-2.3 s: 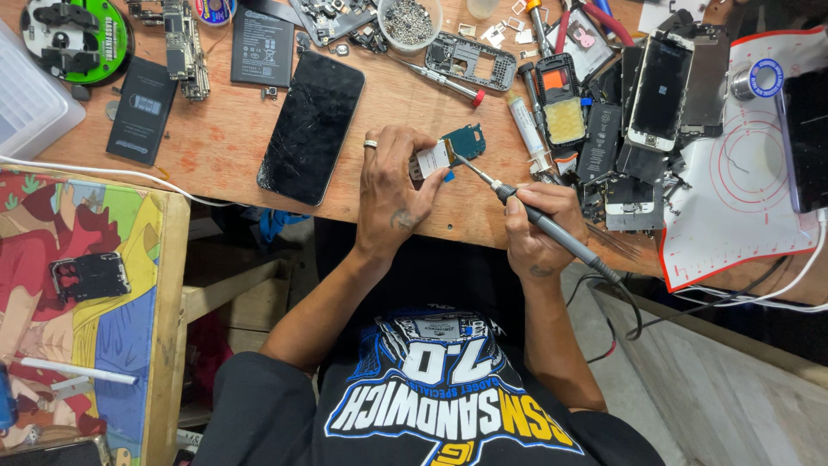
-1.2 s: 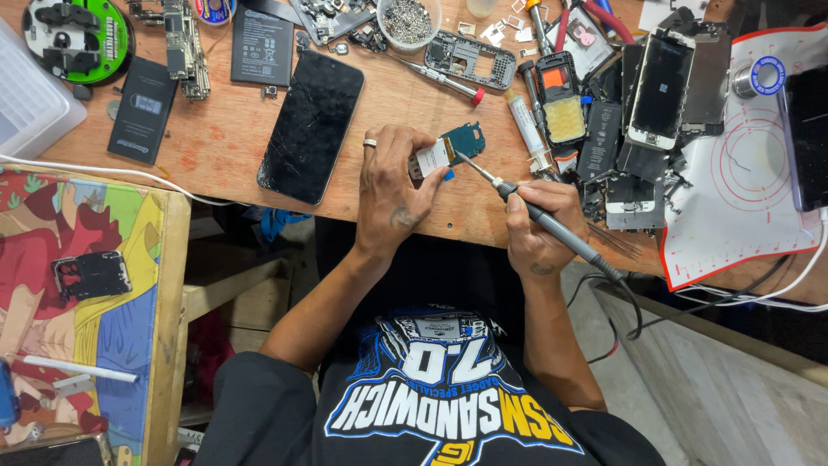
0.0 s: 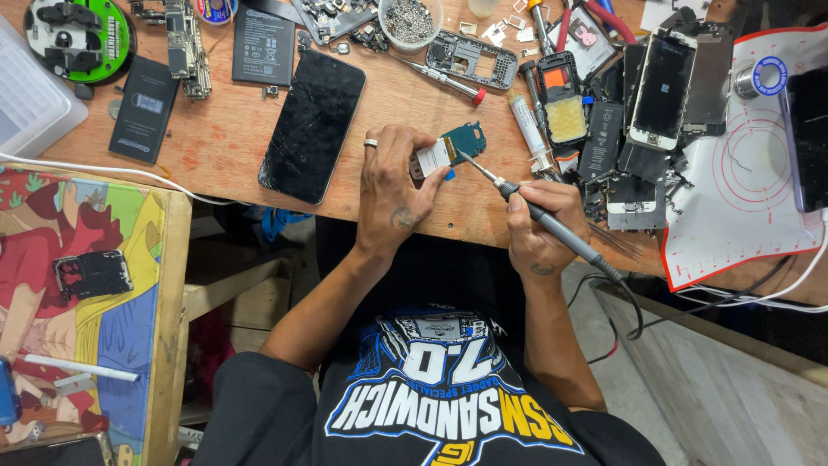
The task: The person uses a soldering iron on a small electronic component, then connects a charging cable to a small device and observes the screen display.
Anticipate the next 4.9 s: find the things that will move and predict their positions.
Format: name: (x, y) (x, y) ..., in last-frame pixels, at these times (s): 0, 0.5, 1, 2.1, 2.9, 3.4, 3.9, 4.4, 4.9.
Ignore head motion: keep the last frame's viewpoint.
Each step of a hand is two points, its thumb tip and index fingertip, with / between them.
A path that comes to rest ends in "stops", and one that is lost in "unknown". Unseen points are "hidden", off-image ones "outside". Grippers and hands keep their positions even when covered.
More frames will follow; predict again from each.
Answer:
grey soldering iron: (543, 217) (540, 218) (532, 223) (560, 209) hidden hidden hidden hidden hidden
small phone circuit board with screen: (446, 149) (445, 149) (445, 150) (445, 150) (445, 149) (447, 148) (447, 143) (471, 140) (467, 158)
right hand: (516, 195)/(527, 191) (516, 203)/(526, 195) (508, 208)/(514, 199) (535, 190)/(563, 184) unknown

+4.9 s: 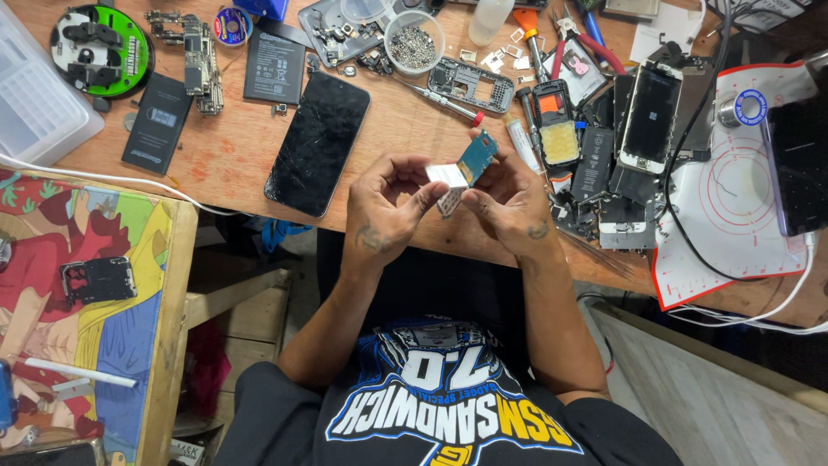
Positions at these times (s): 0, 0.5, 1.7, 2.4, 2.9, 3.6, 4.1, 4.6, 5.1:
small phone circuit board with screen: (464, 173) (456, 181) (480, 152) (564, 123) (557, 125) (489, 178) (450, 181) (449, 186) (443, 196)
small black phone battery: hidden hidden hidden hidden hidden outside (501, 191) (482, 179) (450, 194)
left hand: (446, 186)/(431, 160) (464, 172)/(446, 128) (486, 169)/(473, 145) (571, 136)/(558, 106) (566, 138)/(548, 108) (489, 179)/(477, 161) (436, 163)/(447, 156) (432, 164)/(447, 158) (426, 177)/(438, 161)
right hand: (463, 196)/(472, 132) (459, 202)/(458, 150) (477, 190)/(487, 135) outside unknown

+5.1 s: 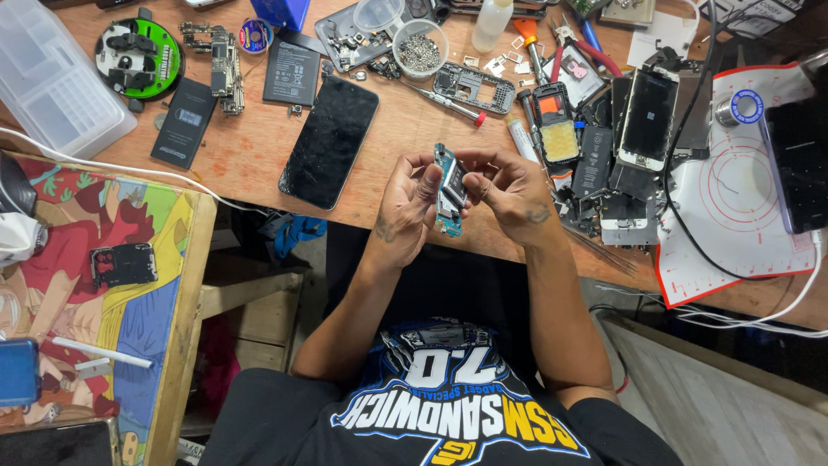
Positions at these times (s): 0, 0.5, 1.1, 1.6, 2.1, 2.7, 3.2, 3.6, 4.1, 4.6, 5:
small phone circuit board with screen: (448, 190) (446, 189) (444, 189) (438, 166) (454, 156) (457, 157) stops
left hand: (429, 170)/(442, 158) (429, 169)/(440, 156) (429, 171)/(439, 154) (450, 170)/(426, 143) (448, 171)/(429, 133) (466, 179)/(451, 136) (467, 173)/(455, 139) stops
right hand: (466, 179)/(458, 157) (461, 183)/(455, 160) (459, 184)/(456, 167) (440, 210)/(447, 170) (467, 175)/(466, 157) (470, 176)/(467, 157) (475, 177)/(471, 159) stops

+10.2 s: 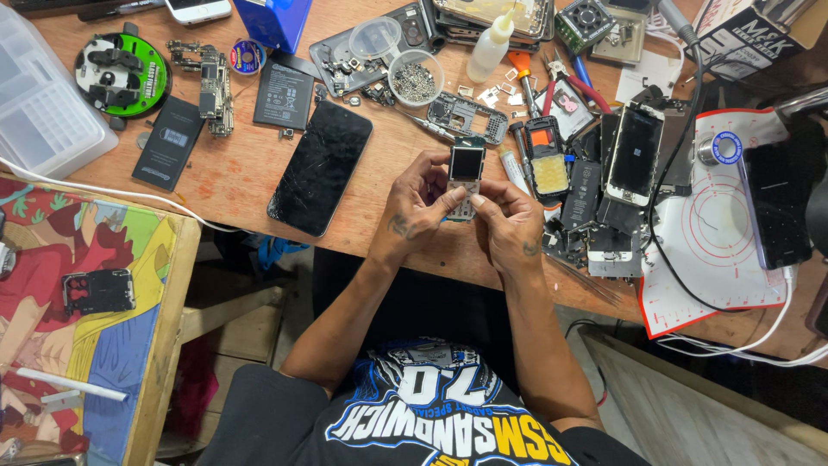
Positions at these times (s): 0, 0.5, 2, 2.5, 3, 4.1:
small phone circuit board with screen: (463, 180) (463, 180) (469, 179) (470, 179) (471, 180) (484, 176)
left hand: (466, 191)/(460, 161) (467, 191)/(461, 162) (472, 200)/(464, 159) (472, 201)/(465, 161) (473, 202)/(467, 161) (484, 190)/(484, 175)
right hand: (477, 198)/(473, 186) (474, 199)/(481, 166) (480, 198)/(489, 156) (479, 199)/(488, 157) (483, 199)/(490, 161) (493, 197)/(505, 166)

